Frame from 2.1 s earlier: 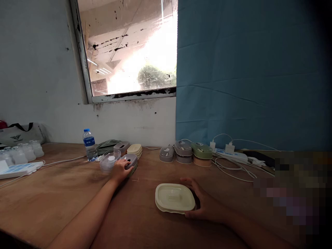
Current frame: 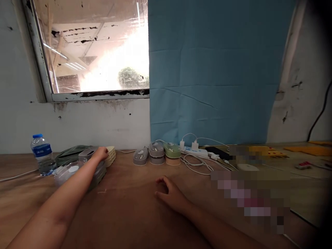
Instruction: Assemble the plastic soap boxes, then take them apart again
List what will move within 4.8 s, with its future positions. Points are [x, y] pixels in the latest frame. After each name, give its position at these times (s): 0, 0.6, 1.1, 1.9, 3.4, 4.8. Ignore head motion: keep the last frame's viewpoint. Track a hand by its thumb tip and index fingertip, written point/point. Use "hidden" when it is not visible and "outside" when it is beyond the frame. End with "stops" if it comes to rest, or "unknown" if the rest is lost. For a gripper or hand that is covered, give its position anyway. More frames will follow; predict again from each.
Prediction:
clear soap box lid: [141, 154] [142, 151] [135, 166] [138, 185] [115, 176] [111, 178]
gray slotted soap tray: [141, 158] [142, 154] [135, 171] [138, 208] [138, 206] [142, 187]
cream soap box base: hidden hidden hidden [140, 217] [140, 213] [148, 214]
left hand: [112, 152]/[109, 152] [145, 159]/[134, 148] [136, 177]/[125, 163] [127, 189]/[130, 181] [113, 190]/[124, 180] [128, 190]/[131, 180]
right hand: [158, 193]/[157, 182] [158, 192]/[157, 182] [158, 193]/[156, 178] [154, 221]/[152, 176] [154, 223]/[147, 189] [158, 201]/[154, 183]

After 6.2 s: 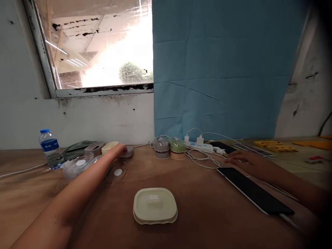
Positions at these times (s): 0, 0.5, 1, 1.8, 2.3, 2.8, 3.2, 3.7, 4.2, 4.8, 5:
cream soap box base: [155, 205] [155, 205] [153, 204] [138, 156] stops
clear soap box lid: [161, 141] [161, 141] [161, 141] [161, 141] [161, 141] [157, 143] [148, 148] [141, 202] [151, 200] [147, 194] [147, 181]
gray slotted soap tray: [161, 146] [161, 146] [161, 146] [161, 146] [161, 146] [157, 147] [148, 153] [144, 215] [151, 209] [150, 207] [150, 205]
right hand: [225, 160]/[222, 163] [227, 168]/[223, 166] [179, 212]/[166, 207] [135, 163]/[136, 158] [140, 154]/[140, 149] [158, 151]/[158, 140] [154, 161]/[150, 151] [158, 233]/[143, 202] [177, 228]/[162, 200] [168, 222]/[159, 181] [167, 220]/[162, 172]

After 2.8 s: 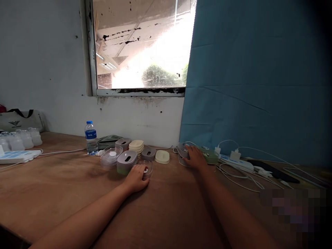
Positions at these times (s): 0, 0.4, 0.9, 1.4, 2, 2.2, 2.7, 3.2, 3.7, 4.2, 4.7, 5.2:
clear soap box lid: [184, 149] [176, 152] [178, 204] [186, 205] [183, 198] [182, 186] [172, 186] [180, 198] [164, 170] [146, 162] [147, 164] [146, 167]
gray slotted soap tray: [184, 153] [176, 157] [181, 218] [185, 214] [182, 212] [182, 210] [180, 209] [180, 208] [179, 200] stops
cream soap box base: hidden hidden hidden [185, 222] [182, 221] [182, 220] [181, 218] [181, 217] [179, 210] [179, 209] [179, 209] [181, 210]
left hand: [148, 179]/[149, 171] [152, 177]/[156, 167] [178, 210]/[183, 193] [173, 226]/[184, 200] [174, 199]/[178, 184] [170, 184]/[172, 178] [159, 176]/[161, 167] [171, 218]/[175, 212] [163, 183]/[165, 182] [151, 169]/[153, 170] [153, 173]/[153, 169] [174, 223]/[182, 209]
right hand: [185, 157]/[186, 146] [183, 167]/[178, 155] [197, 242]/[180, 205] [216, 245]/[197, 209] [205, 235]/[193, 189] [204, 233]/[197, 181] [202, 228]/[194, 192] [203, 225]/[197, 211] [203, 215]/[194, 188] [203, 216]/[192, 197] [204, 216]/[192, 197] [201, 218]/[191, 187]

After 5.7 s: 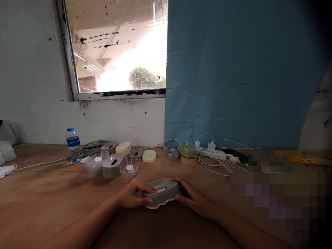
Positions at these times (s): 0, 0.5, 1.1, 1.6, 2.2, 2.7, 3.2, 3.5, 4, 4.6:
gray slotted soap tray: [161, 192] [162, 190] [163, 194] [162, 185] [118, 152] [114, 157] stops
cream soap box base: [162, 203] [163, 201] [163, 208] [163, 208] [162, 205] [161, 205] [160, 207] [168, 192] [167, 190] [150, 154]
left hand: [152, 204]/[158, 194] [152, 198]/[157, 191] [153, 205]/[159, 195] [150, 189]/[155, 184] [120, 161]/[123, 156] [116, 163]/[118, 159] [117, 163]/[118, 158] [144, 195]/[148, 190] [147, 198]/[153, 197] [142, 183]/[146, 184]
right hand: [177, 196]/[171, 180] [178, 195]/[172, 178] [182, 207]/[173, 177] [184, 219]/[174, 175] [182, 217]/[171, 184] [183, 217]/[171, 189] [182, 217]/[178, 207] [172, 210]/[174, 207] [187, 202]/[176, 196] [157, 164]/[155, 163]

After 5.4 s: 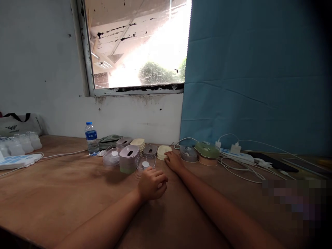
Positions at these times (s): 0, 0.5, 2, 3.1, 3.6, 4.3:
clear soap box lid: [188, 151] [188, 151] [186, 152] [197, 199] [189, 193] [169, 175]
gray slotted soap tray: [188, 155] [188, 155] [186, 156] [199, 209] [190, 201] [196, 204]
cream soap box base: hidden hidden hidden [197, 216] [188, 208] [195, 213]
left hand: [164, 182]/[167, 183] [163, 182]/[166, 183] [163, 182]/[165, 184] [179, 219]/[184, 186] [175, 211]/[176, 181] [163, 170]/[159, 165]
right hand: [164, 157]/[164, 154] [165, 158]/[165, 155] [184, 155]/[184, 151] [217, 225]/[194, 186] [206, 223]/[192, 180] [218, 226]/[201, 189]

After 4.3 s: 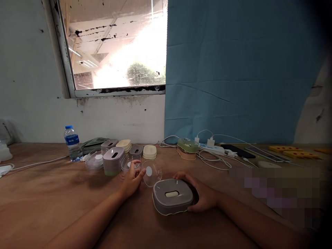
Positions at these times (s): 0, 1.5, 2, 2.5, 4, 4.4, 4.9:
clear soap box lid: [150, 172] [148, 156] [132, 162] stops
gray slotted soap tray: [173, 196] [171, 199] [171, 200] [171, 199] [171, 193] [173, 191] [163, 169]
cream soap box base: [172, 204] [170, 207] [170, 207] [170, 207] [170, 198] [168, 202] [168, 194]
left hand: [145, 169]/[142, 164] [144, 169]/[144, 169] [131, 165]/[131, 167] [130, 169]/[131, 170] [158, 219]/[158, 172] [158, 213]/[162, 191] [153, 186]/[159, 179]
right hand: [191, 211]/[178, 181] [191, 217]/[176, 190] [190, 217]/[176, 190] [191, 217]/[175, 190] [187, 210]/[174, 186] [186, 209]/[178, 182] [185, 190]/[179, 162]

